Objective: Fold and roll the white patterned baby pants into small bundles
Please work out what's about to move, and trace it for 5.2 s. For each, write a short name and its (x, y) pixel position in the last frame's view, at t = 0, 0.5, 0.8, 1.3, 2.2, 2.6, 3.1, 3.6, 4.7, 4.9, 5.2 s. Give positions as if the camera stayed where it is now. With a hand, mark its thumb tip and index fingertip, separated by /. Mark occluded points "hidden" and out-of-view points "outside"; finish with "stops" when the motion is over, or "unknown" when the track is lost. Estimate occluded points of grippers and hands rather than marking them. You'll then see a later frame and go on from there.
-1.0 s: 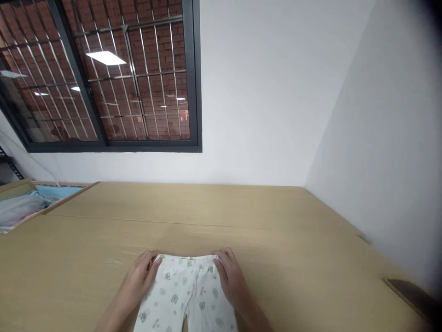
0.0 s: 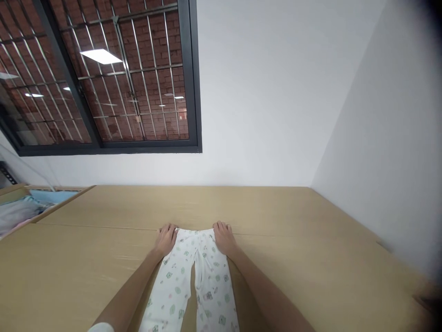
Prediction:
white patterned baby pants: (193, 275) (195, 260) (195, 257) (196, 253) (196, 245) (195, 246) (195, 245) (195, 242) (195, 232) (194, 240) (194, 241)
left hand: (177, 231)/(177, 230) (178, 221)/(179, 220) (179, 221)/(179, 217) (179, 219)/(178, 214) (177, 211)/(172, 205) (177, 211)/(172, 206) (177, 211)/(172, 206) (175, 211)/(172, 209) (206, 237)/(202, 244) (230, 282)/(225, 288) (237, 291)/(236, 290)
right hand: (215, 234)/(214, 231) (215, 223)/(211, 219) (216, 220)/(211, 218) (213, 214)/(208, 211) (210, 208)/(210, 203) (210, 208)/(210, 203) (210, 209)/(209, 203) (211, 209)/(210, 204) (212, 206)/(210, 207) (211, 208)/(210, 208) (210, 211)/(211, 209)

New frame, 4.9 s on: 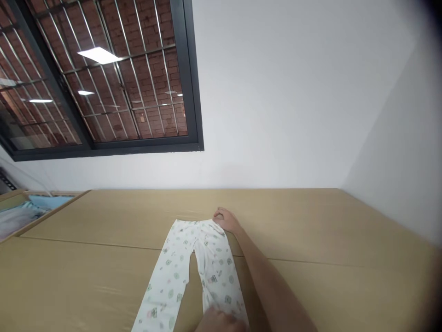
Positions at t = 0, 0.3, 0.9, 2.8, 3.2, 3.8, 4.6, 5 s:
white patterned baby pants: (195, 263) (194, 267) (190, 271) (141, 291) (141, 291) (141, 291) (141, 291) (178, 319)
right hand: (215, 219)/(214, 218) (214, 222)/(215, 220) (206, 213)/(208, 209) outside (148, 297)/(141, 277) (170, 235)/(170, 220) outside/(190, 331) outside

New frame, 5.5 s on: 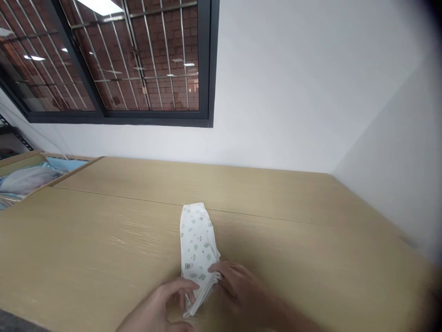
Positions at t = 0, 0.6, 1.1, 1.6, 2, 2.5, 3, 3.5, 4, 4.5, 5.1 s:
white patterned baby pants: (198, 251) (197, 229) (194, 224) (194, 224) (194, 224) (197, 223) (196, 215) (197, 213) (197, 209) stops
left hand: (187, 325)/(195, 286) (189, 205)/(190, 209) (205, 264)/(200, 246) (198, 264)/(197, 247) (193, 261)/(197, 246) (182, 243)/(190, 237) (185, 223)/(183, 219) (182, 218)/(186, 213) (192, 225)/(195, 211) (195, 225)/(188, 211) (186, 219)/(189, 210)
right hand: (220, 285)/(212, 278) (205, 206)/(201, 206) (186, 245)/(176, 230) (188, 230)/(181, 219) (193, 214)/(187, 204) (214, 252)/(204, 230) unknown

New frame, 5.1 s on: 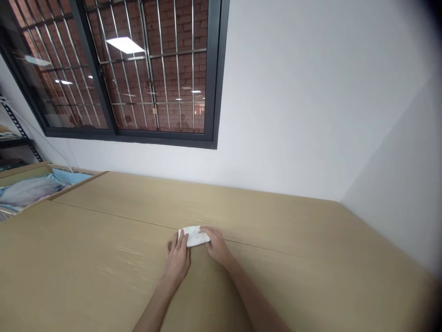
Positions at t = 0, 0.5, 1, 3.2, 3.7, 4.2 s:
white patterned baby pants: (195, 236) (197, 247) (198, 242) hidden hidden (183, 328)
left hand: (184, 248)/(188, 236) (190, 250)/(187, 244) (211, 285)/(208, 264) unknown
right hand: (208, 241)/(200, 229) (207, 226)/(210, 216) unknown

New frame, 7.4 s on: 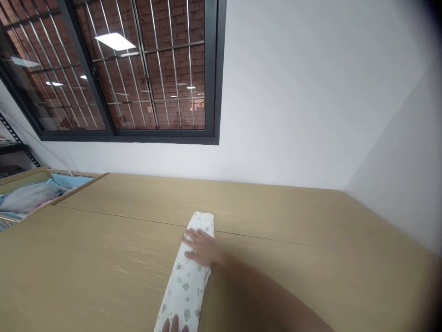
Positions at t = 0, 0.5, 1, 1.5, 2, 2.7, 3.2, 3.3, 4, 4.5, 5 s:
white patterned baby pants: (189, 275) (189, 275) (189, 275) (209, 296) (224, 330) (214, 276) (212, 274) (212, 274) (212, 274) (212, 270) (211, 259)
right hand: (186, 253)/(182, 237) (200, 227)/(194, 218) (210, 313)/(204, 292) outside outside (216, 252)/(211, 238) (198, 325)/(184, 300) (199, 301)/(188, 279) (218, 268)/(212, 250) (234, 298)/(224, 286) (224, 251)/(218, 252)

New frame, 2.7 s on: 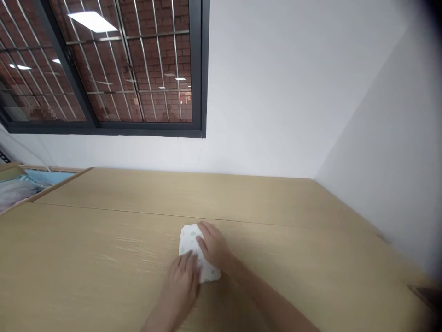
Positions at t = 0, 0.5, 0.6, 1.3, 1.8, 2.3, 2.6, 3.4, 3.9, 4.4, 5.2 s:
white patterned baby pants: (197, 252) (195, 250) (195, 250) (195, 250) (196, 247) (196, 239) (196, 237) (193, 235) (196, 235) (195, 233) (188, 232)
left hand: (193, 258)/(196, 248) (199, 310)/(198, 291) (198, 308)/(197, 287) (188, 291)/(193, 279) (182, 260)/(187, 263) (182, 242)/(184, 243) (181, 238)/(180, 237) (194, 246)/(189, 228) (193, 247)/(188, 225) (188, 237)/(184, 231) (199, 264)/(200, 249)
right hand: (201, 234)/(197, 223) (183, 293)/(170, 275) (185, 276)/(175, 259) (202, 247)/(197, 234) (215, 270)/(207, 261) (207, 232)/(203, 235) (207, 227)/(206, 230) (196, 243)/(194, 227) (206, 248)/(197, 226) (197, 220)/(202, 210) (189, 246)/(179, 239)

